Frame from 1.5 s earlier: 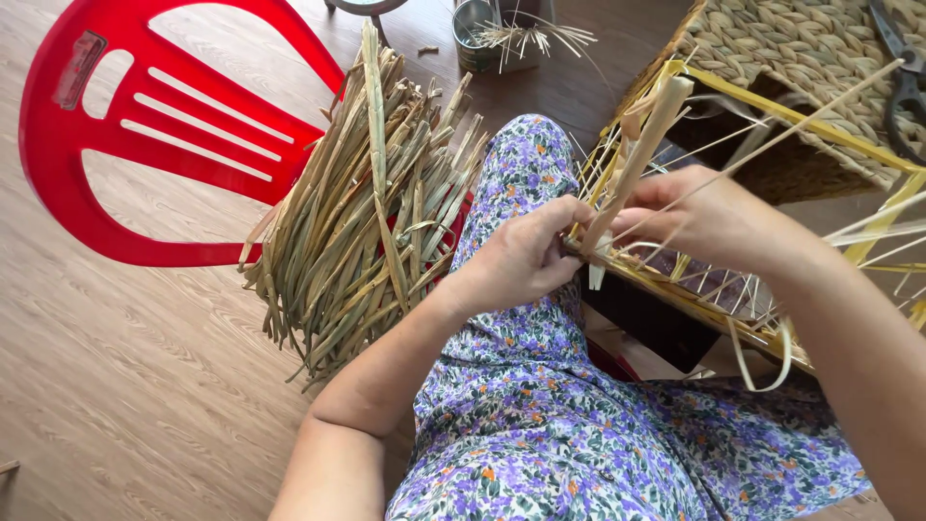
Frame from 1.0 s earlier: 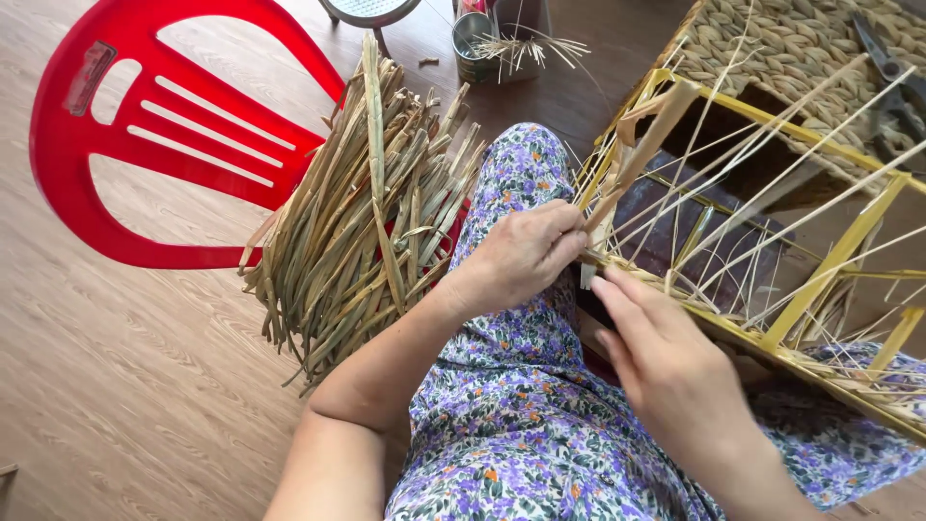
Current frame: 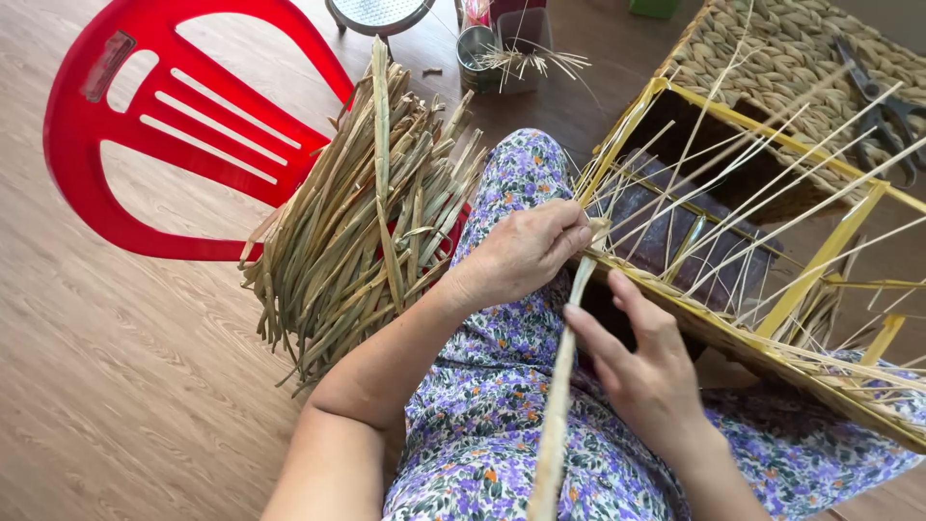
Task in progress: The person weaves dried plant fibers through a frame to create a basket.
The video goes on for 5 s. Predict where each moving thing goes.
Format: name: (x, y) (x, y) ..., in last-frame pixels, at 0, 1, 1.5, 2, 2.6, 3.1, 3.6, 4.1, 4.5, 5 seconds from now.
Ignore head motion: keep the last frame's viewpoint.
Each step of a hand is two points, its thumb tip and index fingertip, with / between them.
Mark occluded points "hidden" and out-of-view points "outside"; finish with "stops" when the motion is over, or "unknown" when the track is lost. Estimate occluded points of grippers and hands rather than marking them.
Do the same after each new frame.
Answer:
yellow wire basket frame with thin spokes: (767, 253) (770, 250) (767, 268) (781, 261) (763, 251) (763, 244) (757, 242) stops
long flat dried fiber strip: (558, 391) (713, 423) (731, 56) (624, 86) (609, 127) (664, 142) (761, 149) (661, 134) (644, 133) (642, 172)
left hand: (589, 229)/(579, 233) (589, 229)/(589, 226) (600, 225)/(587, 229) (595, 218)/(587, 225) (610, 223)/(599, 223) (597, 231)/(596, 230) (589, 268)/(596, 244) (590, 267)/(591, 241) (588, 260)/(594, 227) (599, 248)/(587, 244)
right hand: (594, 343)/(579, 307) (717, 364)/(703, 341) (718, 370)/(693, 349) (691, 226)/(667, 205) (645, 200)/(632, 146) (696, 96)/(700, 103) (735, 91)/(724, 106) (662, 163)/(659, 159) (638, 178)/(633, 175) (792, 281)/(775, 240)

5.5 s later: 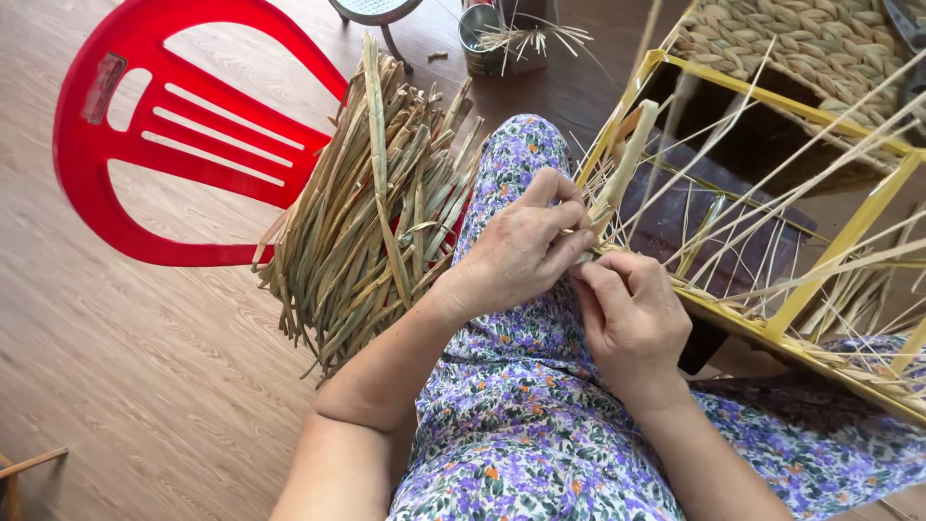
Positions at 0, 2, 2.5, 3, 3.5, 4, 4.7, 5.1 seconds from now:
long flat dried fiber strip: (629, 156) (743, 260) (614, 58) (608, 140) (652, 142) (750, 120) (760, 107) (717, 150)
left hand: (591, 238)/(582, 229) (593, 254)/(593, 225) (582, 217)/(579, 197) (595, 206)/(590, 191) (593, 230)/(600, 205) (594, 233)/(601, 221) (596, 228)/(595, 220) (598, 251)/(597, 232)

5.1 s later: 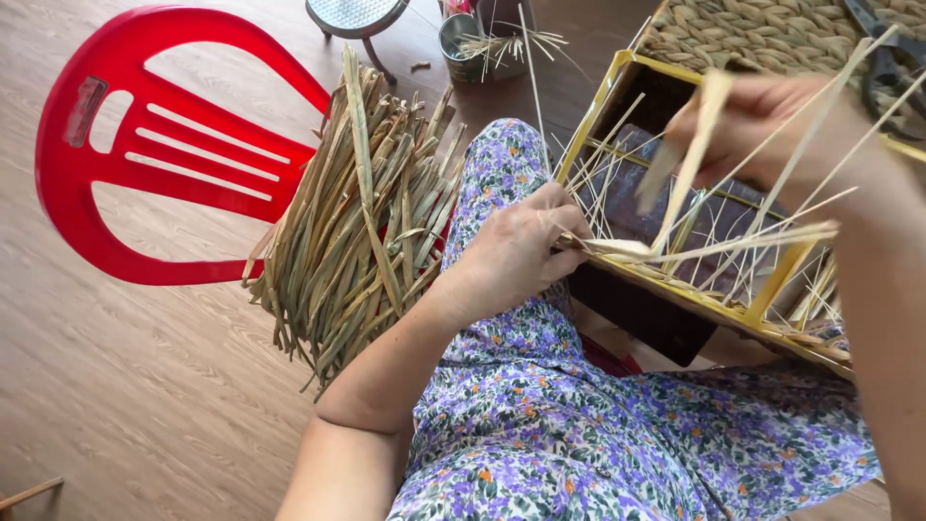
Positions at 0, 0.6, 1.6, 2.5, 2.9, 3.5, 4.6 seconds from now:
long flat dried fiber strip: (694, 152) (662, 189) (622, 189) (622, 195) (586, 248) (618, 383) (579, 364)
left hand: (582, 256)/(580, 237) (581, 252)/(579, 229) (581, 237)/(577, 228) (582, 239)/(578, 230) (577, 227)/(570, 207) (576, 230)/(578, 167) (576, 234)/(581, 235)
right hand: (705, 103)/(691, 114) (627, 175)/(625, 177) (791, 252)/(784, 214) (603, 286)/(618, 275) (585, 334)/(589, 321) (608, 488)/(606, 470) (570, 448)/(565, 405)

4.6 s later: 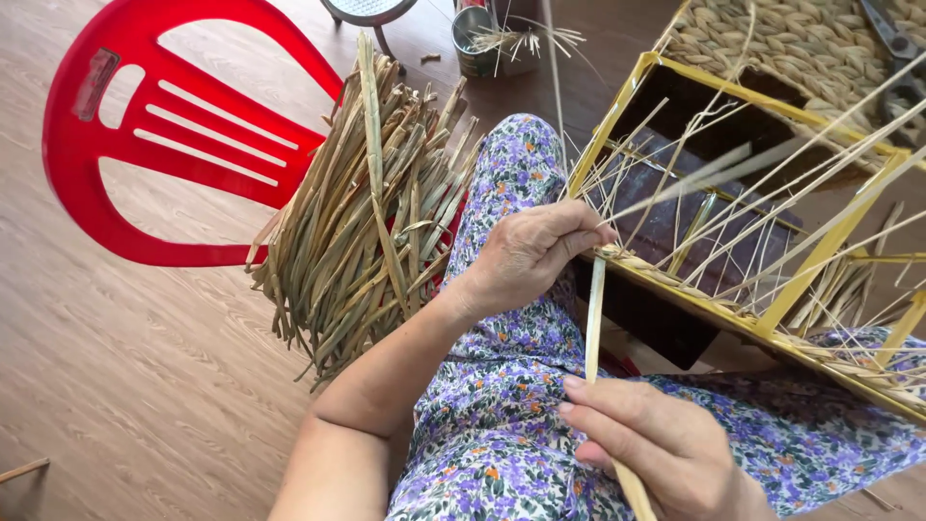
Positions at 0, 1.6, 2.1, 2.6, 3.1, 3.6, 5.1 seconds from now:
yellow wire basket frame with thin spokes: (755, 229) (762, 224) (776, 246) (766, 247) (765, 239) (752, 234) (750, 221)
long flat dried fiber strip: (593, 362) (759, 103) (781, 86) (772, 47) (751, 111) (749, 130) (645, 190)
left hand: (595, 233)/(599, 234) (616, 260)/(613, 236) (635, 236)/(629, 223) (688, 175)/(691, 160) (643, 167)/(657, 135) (601, 268)/(599, 244) (608, 243)/(600, 242)

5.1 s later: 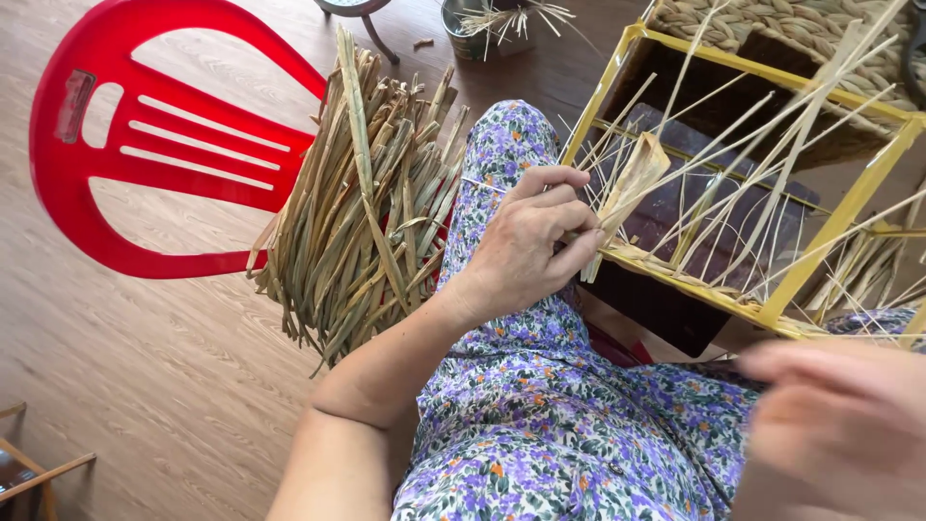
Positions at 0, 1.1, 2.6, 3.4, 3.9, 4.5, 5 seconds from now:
long flat dried fiber strip: (634, 177) (680, 370) (678, 97) (738, 108) (705, 148) (689, 153) (638, 203)
left hand: (596, 237)/(588, 235) (587, 230)/(579, 223) (615, 227)/(600, 207) (606, 249)/(609, 241) (602, 259)/(608, 231) (603, 265)/(604, 226) (605, 245)/(602, 238)
right hand: (794, 353)/(776, 348) (715, 436)/(691, 399) (624, 270)/(617, 255) (845, 51)/(837, 27) (706, 142)/(694, 140) (681, 171)/(667, 164) (664, 280)/(658, 240)

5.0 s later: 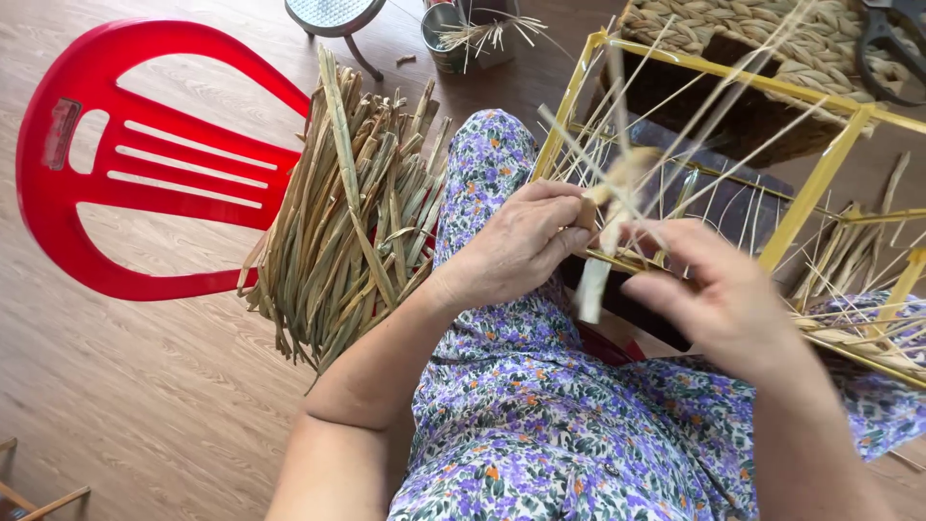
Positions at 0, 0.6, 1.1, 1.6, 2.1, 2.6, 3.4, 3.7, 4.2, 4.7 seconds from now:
long flat dried fiber strip: (619, 195) (627, 197) (628, 381) (730, 371) (643, 388) (634, 58) (667, 178) (662, 181) (637, 202) (600, 270)
left hand: (589, 238)/(587, 232) (587, 227)/(585, 200) (590, 223)/(586, 143) (592, 243)/(613, 207) (581, 264)/(582, 245) (598, 213)/(582, 216) (601, 269)/(597, 238) (598, 266)/(592, 229) (609, 252)/(595, 246) (604, 243)/(592, 235)
right hand: (648, 270)/(641, 231) (760, 378)/(777, 357) (645, 490)/(645, 471) (668, 347)/(663, 327) (628, 382)/(604, 347) (785, 169)/(776, 141) (668, 145)/(662, 156) (669, 141)/(656, 156) (742, 193)/(730, 149) (589, 387)/(590, 377)

